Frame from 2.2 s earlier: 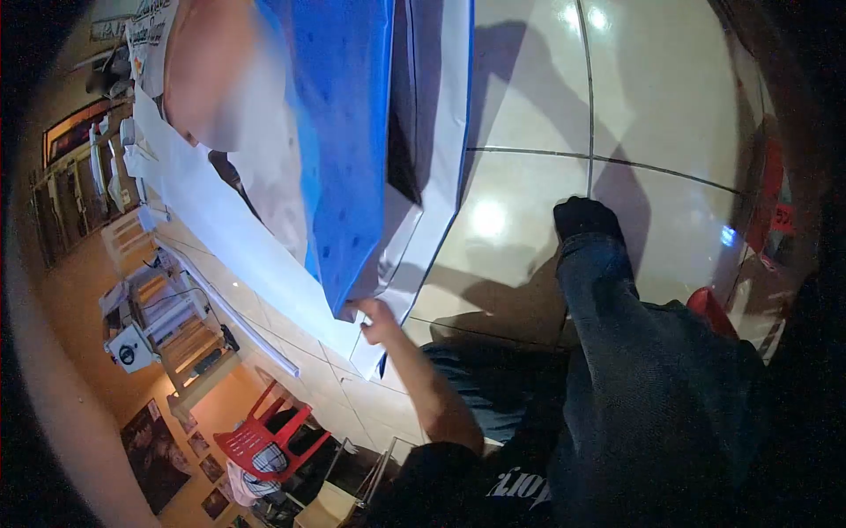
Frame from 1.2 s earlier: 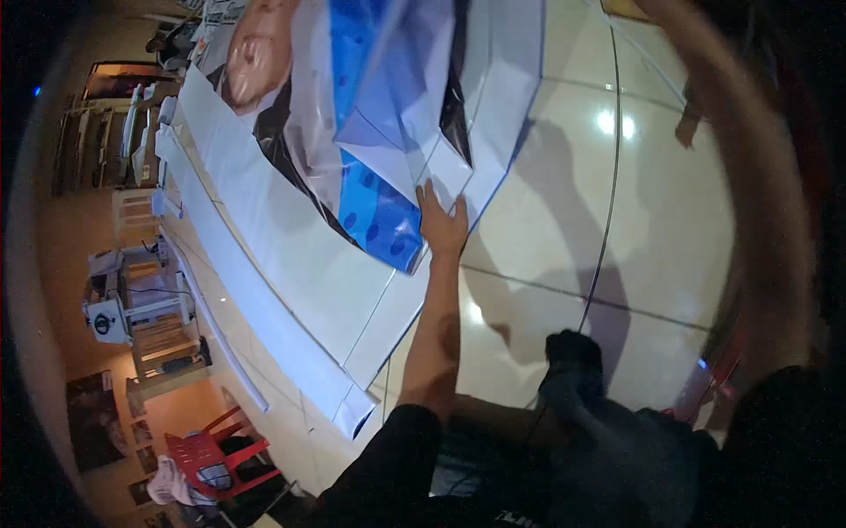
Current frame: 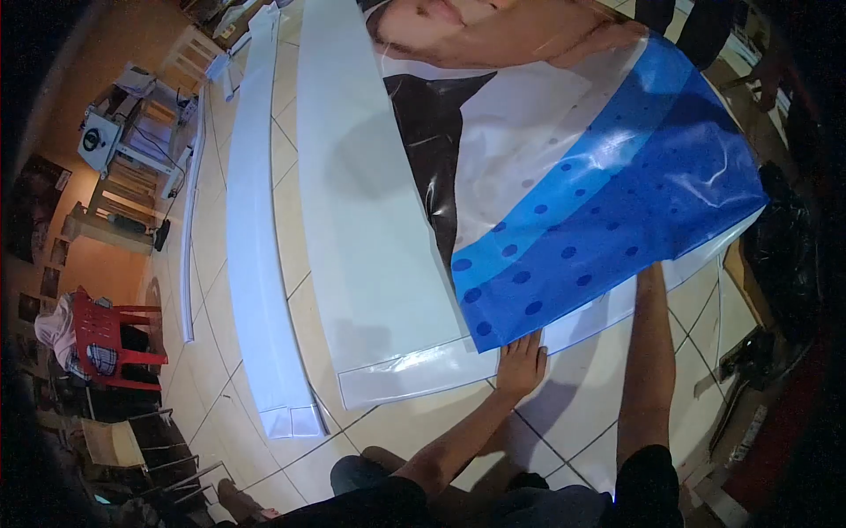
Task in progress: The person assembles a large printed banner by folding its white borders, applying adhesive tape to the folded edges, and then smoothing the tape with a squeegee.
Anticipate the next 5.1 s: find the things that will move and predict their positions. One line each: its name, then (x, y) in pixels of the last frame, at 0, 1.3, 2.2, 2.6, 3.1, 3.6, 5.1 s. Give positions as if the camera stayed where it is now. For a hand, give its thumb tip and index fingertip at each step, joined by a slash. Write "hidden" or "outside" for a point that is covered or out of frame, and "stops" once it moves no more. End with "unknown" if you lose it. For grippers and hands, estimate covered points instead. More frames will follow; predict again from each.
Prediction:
large printed portrait banner: (496, 145) (483, 198) (415, 183) (402, 186) (403, 195) (406, 191) (430, 220)
left hand: (544, 350)/(537, 324) (507, 358)/(504, 366) (346, 408)/(344, 414) (342, 401)/(343, 410) (363, 393)/(358, 392) (373, 408)/(374, 396) (383, 400)/(374, 398)
right hand: (658, 219)/(654, 214) (670, 276)/(670, 284) (546, 331)/(548, 330) (545, 336)/(544, 339) (543, 335)/(542, 341) (543, 340)/(545, 346) (413, 385)/(419, 381)

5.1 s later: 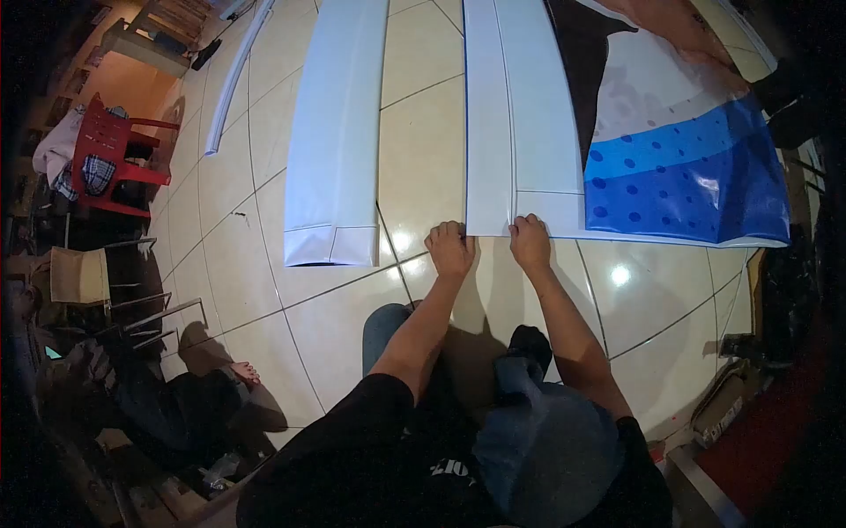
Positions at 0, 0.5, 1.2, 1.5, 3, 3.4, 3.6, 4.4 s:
large printed portrait banner: (601, 86) (603, 88) (604, 92) (598, 86) (602, 92) (600, 97) (598, 100) (593, 70)
left hand: (472, 234)/(463, 228) (469, 238)/(470, 222) (491, 224)/(482, 197) (488, 227)/(475, 200) (485, 233)/(482, 206) (474, 230)/(480, 223) (462, 177)/(456, 156) (489, 220)/(487, 190)
right hand: (512, 227)/(516, 225) (513, 229)/(519, 227) (506, 230)/(512, 228) (510, 230)/(518, 229) (502, 229)/(508, 216) (488, 203)/(492, 176) (485, 224)/(490, 195) (501, 255)/(503, 227)

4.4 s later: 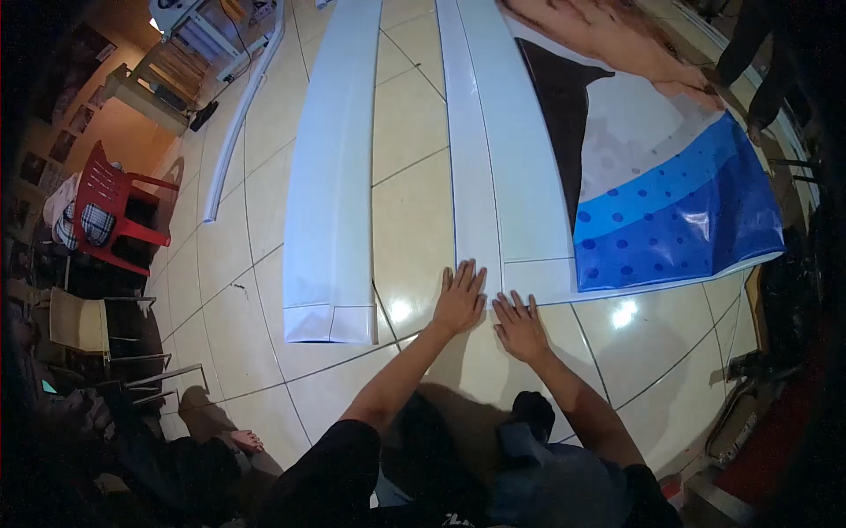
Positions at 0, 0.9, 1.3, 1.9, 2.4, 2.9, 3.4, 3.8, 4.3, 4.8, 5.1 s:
small white glue bottle: hidden hidden hidden hidden hidden hidden hidden (505, 22) (442, 9) (385, 47) (372, 27)
left hand: (483, 295)/(479, 266) (521, 386)/(520, 359) (505, 395)/(517, 377) (429, 335)/(429, 313) (422, 379)/(424, 357) (367, 378)/(367, 370) (356, 435)/(337, 430) (357, 429)/(335, 427) (332, 364)/(328, 360) (335, 100)/(331, 96) (333, 81)/(327, 77)
right hand: (497, 327)/(498, 300) (547, 411)/(550, 394) unknown

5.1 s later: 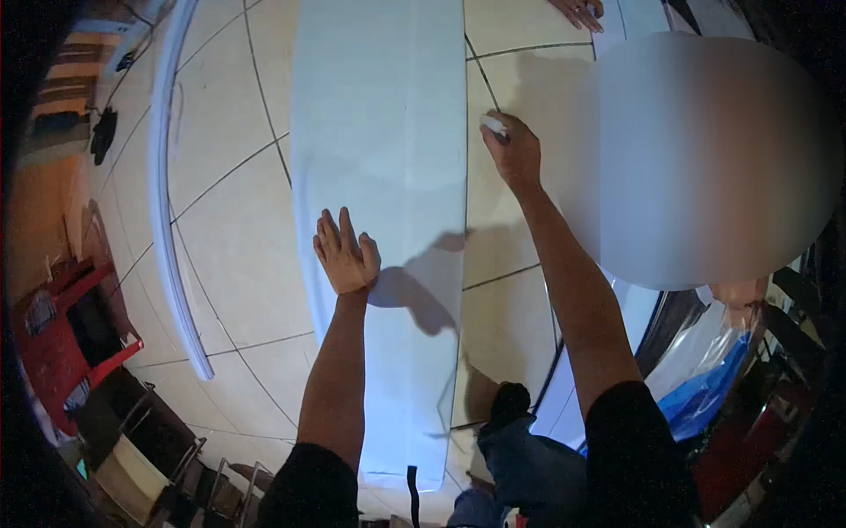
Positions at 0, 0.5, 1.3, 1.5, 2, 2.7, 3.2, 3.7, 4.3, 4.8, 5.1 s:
small white glue bottle: (494, 125) (515, 159) (509, 136) (508, 131) (504, 119) stops
left hand: (364, 236)/(342, 210) (354, 237)/(333, 208) (373, 155)/(349, 133) (635, 136)/(635, 111) (627, 236)/(635, 226) (620, 102)/(622, 80) (601, 61)/(604, 41) (624, 145)/(633, 129) (588, 279)/(605, 276) (545, 404)/(557, 405) (539, 427)/(549, 429)
right hand: (481, 129)/(490, 117) (509, 165)/(537, 139) (597, 451)/(609, 438) (522, 471)/(522, 475) (504, 460)/(501, 455) (504, 468)/(501, 467) (507, 475)/(502, 474) (504, 476)/(498, 473) (505, 468)/(501, 466) (512, 467)/(506, 466) (513, 470)/(509, 471)

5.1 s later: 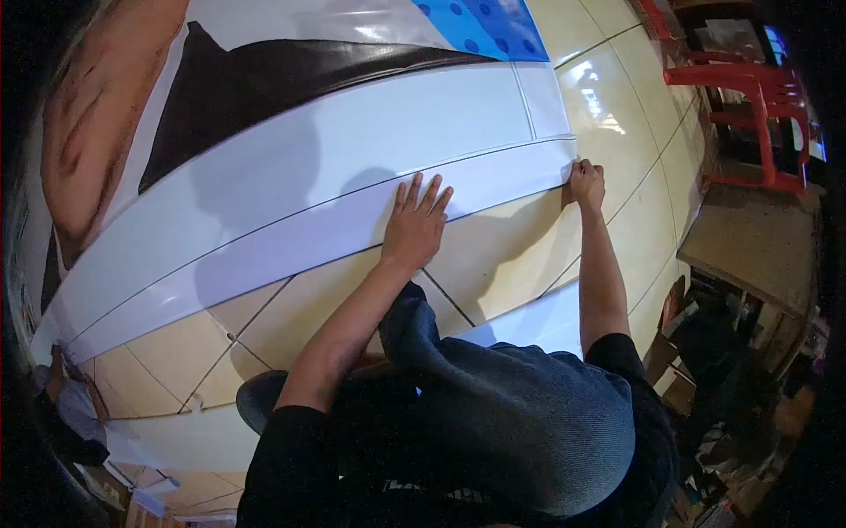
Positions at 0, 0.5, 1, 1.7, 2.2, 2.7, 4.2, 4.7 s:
small white glue bottle: (196, 403) (196, 403) (196, 403) (196, 403) (196, 403) (196, 403) (198, 410) (152, 399)
left hand: (444, 216)/(450, 188) (467, 206)/(472, 177) (469, 202)/(473, 174) (466, 204)/(470, 176) (467, 213)/(466, 184) (210, 292)/(195, 269) (277, 468)/(270, 476) (285, 462)/(273, 469)
right hand: (576, 164)/(581, 165) (490, 190)/(487, 161) (533, 169)/(560, 138) (478, 179)/(482, 147) (545, 159)/(567, 138) (544, 158)/(565, 134) (207, 420)/(188, 411) (155, 415)/(152, 409)

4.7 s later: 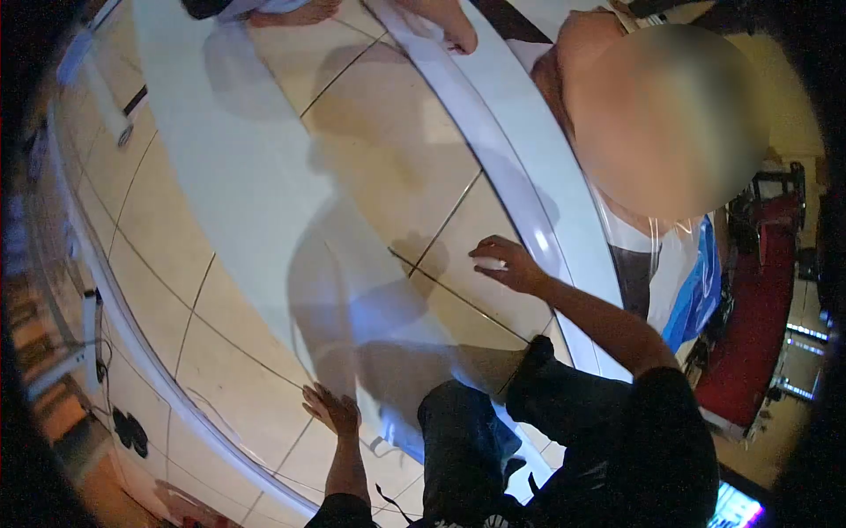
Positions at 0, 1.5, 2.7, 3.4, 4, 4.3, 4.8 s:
large printed portrait banner: (595, 158) (595, 158) (569, 107) (550, 94) (549, 87) (551, 79) (551, 79)
small white glue bottle: (489, 263) (592, 149) (592, 247) (567, 180) (527, 128) (498, 99) (477, 84)
left hand: (343, 395)/(314, 382) (391, 134)/(384, 113) (461, 74)/(469, 70) (453, 69)/(456, 68) (450, 79)/(457, 74) (475, 90)/(462, 80) (473, 102)/(456, 65)
right hand: (478, 270)/(472, 256) (587, 146)/(590, 133) (588, 244)/(589, 238) (565, 178)/(565, 172) (525, 128)/(527, 128) (501, 99)/(504, 97) (487, 89)/(492, 86)

